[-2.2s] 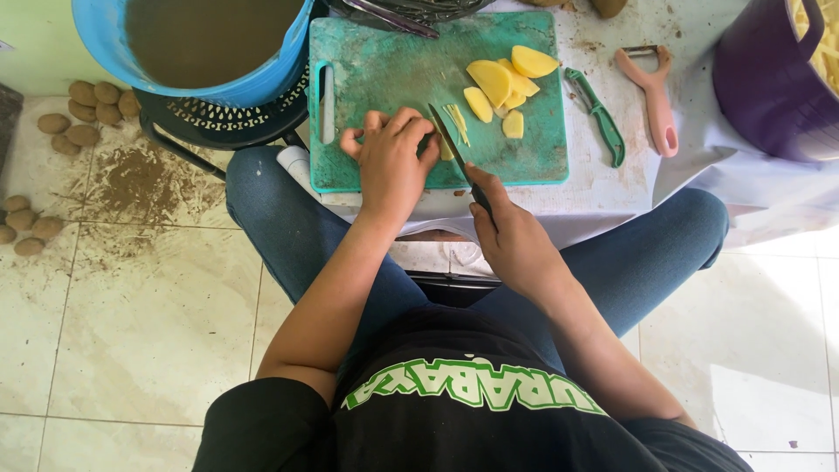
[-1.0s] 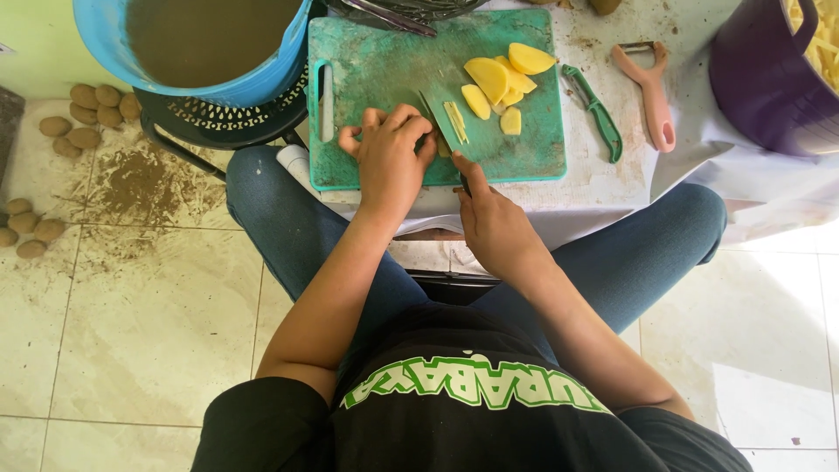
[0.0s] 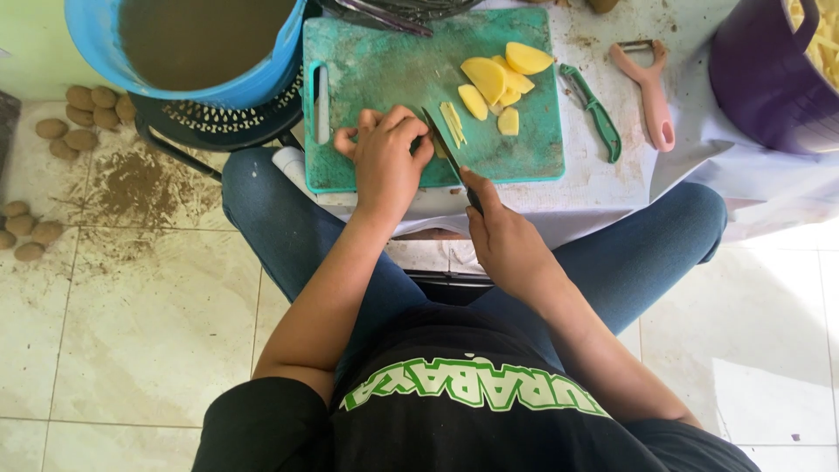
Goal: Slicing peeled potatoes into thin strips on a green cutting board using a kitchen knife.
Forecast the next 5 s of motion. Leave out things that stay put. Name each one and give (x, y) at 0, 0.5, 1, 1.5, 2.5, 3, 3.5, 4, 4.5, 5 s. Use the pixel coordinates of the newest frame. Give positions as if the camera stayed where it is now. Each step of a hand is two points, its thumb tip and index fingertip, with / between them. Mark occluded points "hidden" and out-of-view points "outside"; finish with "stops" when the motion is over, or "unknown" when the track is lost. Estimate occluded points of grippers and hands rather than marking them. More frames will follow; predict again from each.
black-handled kitchen knife: (455, 164) (451, 160) (459, 166) (452, 165) (456, 165) (453, 162) (460, 159) (495, 149) (498, 177) (490, 174)
peeled potato slice: (438, 144) (438, 138) (437, 140) (441, 135) (445, 130) (446, 129) (450, 123) (445, 126) stops
right hand: (475, 214)/(463, 174) (470, 213)/(459, 172) (478, 215)/(467, 175) (471, 214)/(461, 174) (476, 210)/(464, 174) (470, 205)/(461, 170) (483, 194)/(472, 166) (517, 185)/(509, 145) (528, 203)/(509, 171) (519, 193)/(500, 163)

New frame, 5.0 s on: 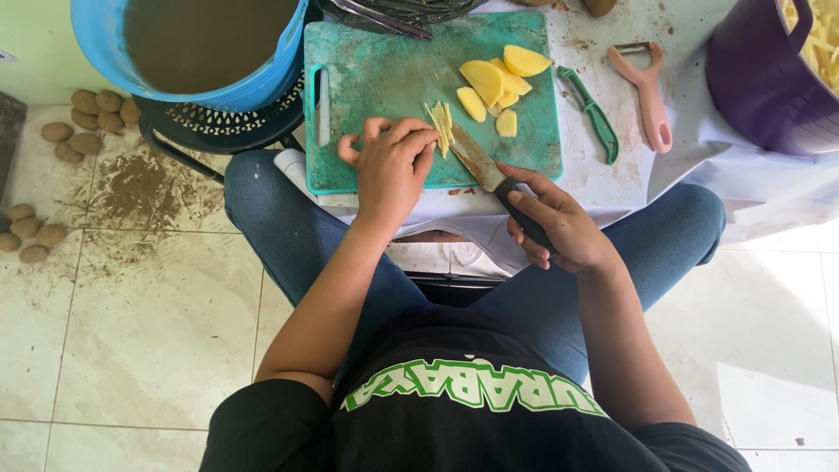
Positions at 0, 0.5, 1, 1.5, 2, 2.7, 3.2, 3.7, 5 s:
black-handled kitchen knife: (490, 176) (497, 178) (502, 173) (504, 168) outside outside outside (835, 201) (517, 156)
peeled potato slice: (442, 128) (444, 128) (453, 125) (458, 113) hidden hidden hidden hidden hidden
peeled potato wedge: (471, 105) (471, 105) (471, 105) (471, 105) (471, 105) (471, 105) (471, 105) (471, 105) (447, 117)
left hand: (432, 141)/(439, 140) (417, 132)/(422, 110) (425, 138)/(430, 125) (415, 134)/(421, 106) (430, 144)/(432, 139) (433, 140)/(435, 137) (432, 141)/(434, 139) (430, 143)/(432, 140) (440, 139)/(450, 104)
right hand: (520, 195)/(501, 165) (532, 198)/(508, 164) (531, 195)/(511, 160) (537, 188)/(513, 152) outside outside outside outside (538, 199)/(533, 170)

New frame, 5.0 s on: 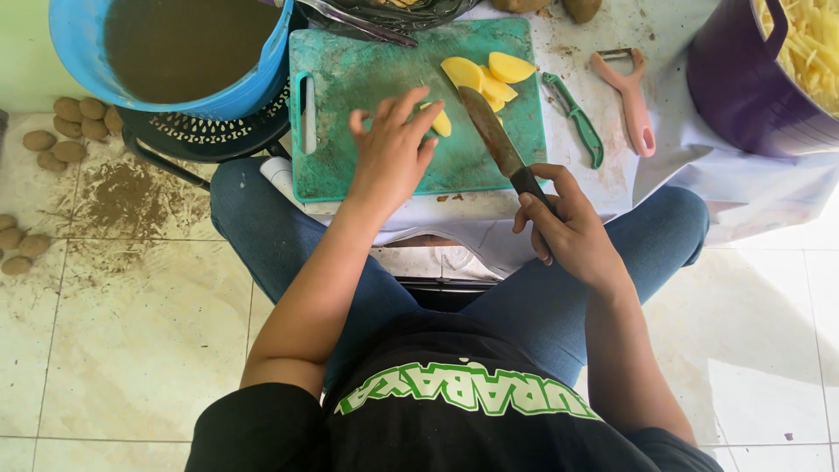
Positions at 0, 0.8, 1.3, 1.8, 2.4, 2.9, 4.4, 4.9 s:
black-handled kitchen knife: (507, 157) (509, 169) (497, 148) (463, 160) (453, 153) (442, 139) (453, 156) (454, 154)
peeled potato wedge: (438, 119) (426, 80) (412, 120) (430, 133) (430, 136) (429, 139) (434, 133) (430, 128)
small peeled potato chunk: hidden (433, 117) (452, 98) stops
left hand: (431, 141)/(440, 107) (432, 88)/(429, 85) (413, 120)/(410, 102) (426, 148)/(417, 141) (436, 149)/(429, 141) (438, 148)/(430, 138) (438, 138)/(433, 137) (434, 136)/(432, 140)
right hand: (529, 199)/(524, 171) (527, 214)/(525, 185) (513, 192)/(517, 161) (477, 207)/(474, 174) (468, 196)/(459, 153) (462, 188)/(448, 150) (472, 202)/(459, 162) (468, 197)/(459, 158)

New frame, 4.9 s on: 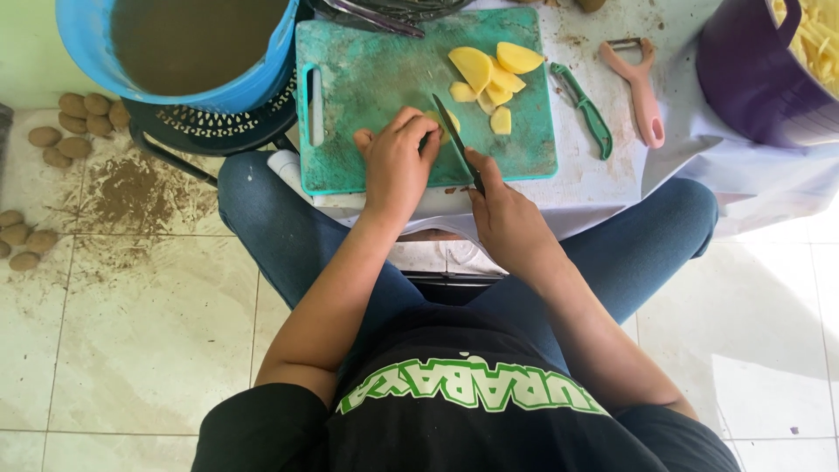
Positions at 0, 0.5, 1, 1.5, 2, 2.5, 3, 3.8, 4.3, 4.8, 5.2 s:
black-handled kitchen knife: (461, 149) (457, 148) (470, 154) (458, 152) (463, 155) (453, 143) (458, 151) (444, 127) (470, 165) (449, 142) (471, 166)
right hand: (476, 194)/(467, 154) (476, 194)/(465, 155) (486, 198)/(476, 158) (474, 194)/(463, 155) (479, 200)/(468, 160) (469, 192)/(458, 151) (471, 194)/(460, 153) (466, 179)/(449, 139) (489, 216)/(480, 175) (467, 191)/(453, 150) (487, 213)/(477, 170)

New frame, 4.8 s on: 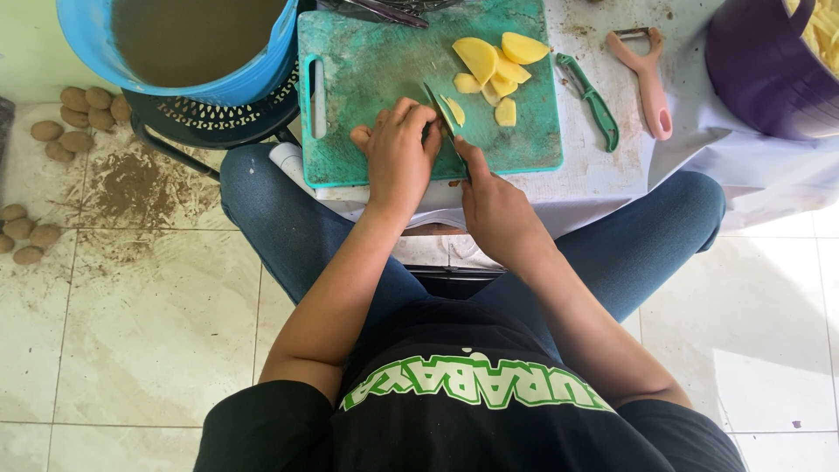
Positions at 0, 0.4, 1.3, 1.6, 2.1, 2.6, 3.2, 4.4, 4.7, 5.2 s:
black-handled kitchen knife: (451, 135) (472, 160) (474, 152) (461, 150) (463, 160) (460, 152) (473, 160) (468, 157) (456, 147) (482, 156)
right hand: (469, 186)/(455, 144) (489, 208)/(479, 164) (487, 188)/(478, 149) (476, 189)/(467, 150) (485, 208)/(470, 169) (477, 194)/(465, 156) (492, 207)/(480, 166) (482, 196)/(472, 157) (472, 185)/(463, 146) (497, 194)/(488, 155)

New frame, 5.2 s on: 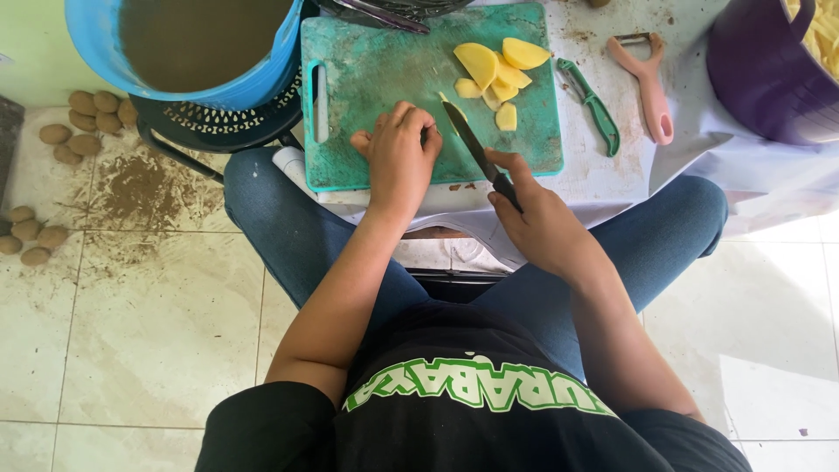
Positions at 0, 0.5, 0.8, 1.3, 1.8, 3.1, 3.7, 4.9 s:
black-handled kitchen knife: (482, 159) (491, 163) (504, 157) (520, 161) (494, 167) outside outside (540, 189)
right hand: (497, 196)/(488, 157) (507, 209)/(492, 172) (516, 207)/(506, 164) (551, 191)/(534, 156) (527, 191)/(510, 164) outside outside (556, 220)/(543, 204)

